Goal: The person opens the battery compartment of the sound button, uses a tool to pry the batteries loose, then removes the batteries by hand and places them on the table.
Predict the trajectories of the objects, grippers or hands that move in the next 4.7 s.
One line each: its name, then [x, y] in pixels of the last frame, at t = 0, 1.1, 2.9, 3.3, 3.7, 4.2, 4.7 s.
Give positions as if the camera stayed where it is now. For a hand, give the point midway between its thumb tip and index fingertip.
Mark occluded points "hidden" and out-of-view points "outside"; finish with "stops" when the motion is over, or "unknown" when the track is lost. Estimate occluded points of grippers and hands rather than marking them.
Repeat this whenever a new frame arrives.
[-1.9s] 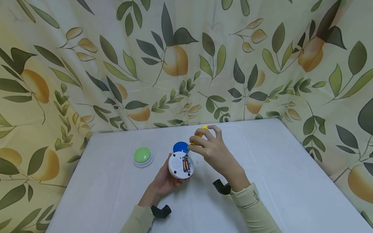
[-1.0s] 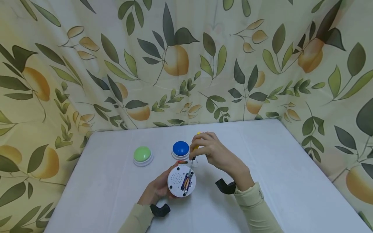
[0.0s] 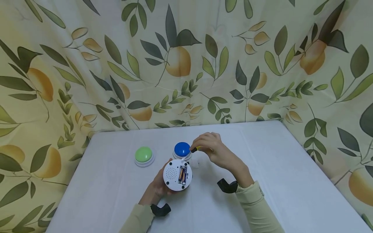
pink sound button with white base: [177, 175] [174, 174] [181, 170] [181, 169] [180, 169] [181, 168] [183, 168]
yellow-handled screwdriver: [197, 149] [204, 174] [203, 186] stops
purple battery: [181, 175] [178, 173] [183, 166] hidden hidden hidden hidden
purple and orange battery: [184, 176] [181, 173] [185, 163] hidden hidden hidden hidden
right hand: [201, 150] [202, 170] [193, 151] [184, 157] [181, 163] [184, 162] [188, 161]

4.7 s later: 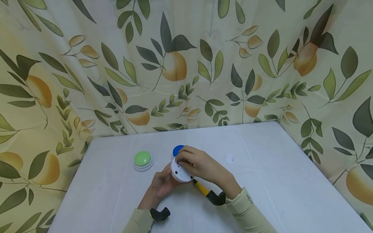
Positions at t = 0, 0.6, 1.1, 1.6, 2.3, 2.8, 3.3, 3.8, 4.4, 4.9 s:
purple battery: hidden [187, 160] [200, 151] [211, 147] [217, 152] stops
right hand: [185, 164] [196, 160] [209, 151] [220, 149] [226, 153] [221, 148] [207, 147] [193, 157] [185, 163] [188, 162]

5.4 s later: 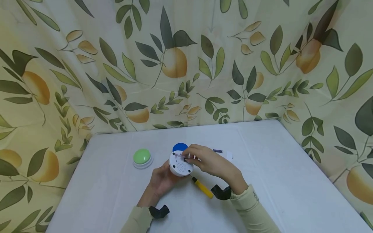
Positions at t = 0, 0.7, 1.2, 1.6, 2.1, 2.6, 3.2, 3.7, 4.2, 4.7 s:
purple and orange battery: [188, 160] [199, 153] [205, 151] [208, 152] [210, 154] [213, 156] [213, 161] hidden hidden hidden
right hand: [192, 161] [203, 154] [209, 152] [212, 152] [223, 149] [219, 156] [216, 160] [206, 153] [192, 154] [187, 156]

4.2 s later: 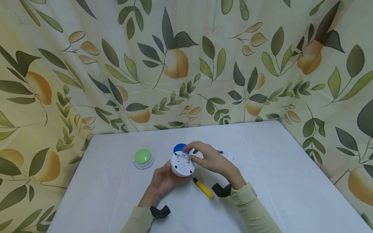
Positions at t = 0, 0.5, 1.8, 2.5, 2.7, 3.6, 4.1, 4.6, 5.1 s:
pink sound button with white base: [182, 164] [182, 165] [183, 164] [182, 164] [182, 163] [183, 163] [194, 146] [205, 141] [206, 146]
left hand: [183, 157] [184, 158] [184, 157] [183, 157] [183, 157] [188, 155] [199, 143] [205, 138] [209, 142]
right hand: [193, 154] [188, 157] [189, 161] [190, 162] [190, 160] [188, 161] [202, 147] [213, 142] [214, 146]

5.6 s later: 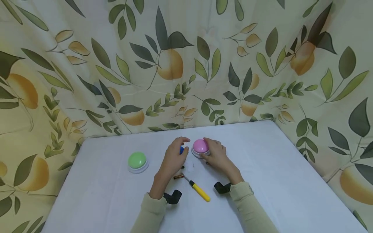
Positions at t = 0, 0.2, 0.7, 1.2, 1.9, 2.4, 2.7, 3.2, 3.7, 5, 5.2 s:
green sound button with white base: [138, 162] [138, 162] [138, 162] [138, 162] [144, 161] [143, 161] [145, 157] [146, 161] [149, 162] [164, 161] [168, 159]
left hand: [195, 143] [180, 147] [142, 163] [139, 165] [145, 164] [146, 163] [146, 159] [148, 157] [151, 159] [167, 158] [170, 156]
right hand: [208, 146] [201, 144] [180, 150] [167, 163] [162, 164] [159, 164] [159, 164] [159, 161] [159, 160] [174, 158] [177, 156]

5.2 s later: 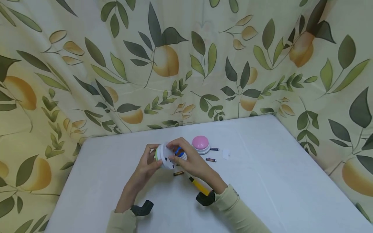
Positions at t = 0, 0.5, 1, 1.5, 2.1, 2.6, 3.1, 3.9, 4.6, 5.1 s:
left hand: [168, 153] [170, 154] [173, 156] [173, 159] [173, 162] [170, 160] [170, 162] [171, 162] [173, 166] [169, 167]

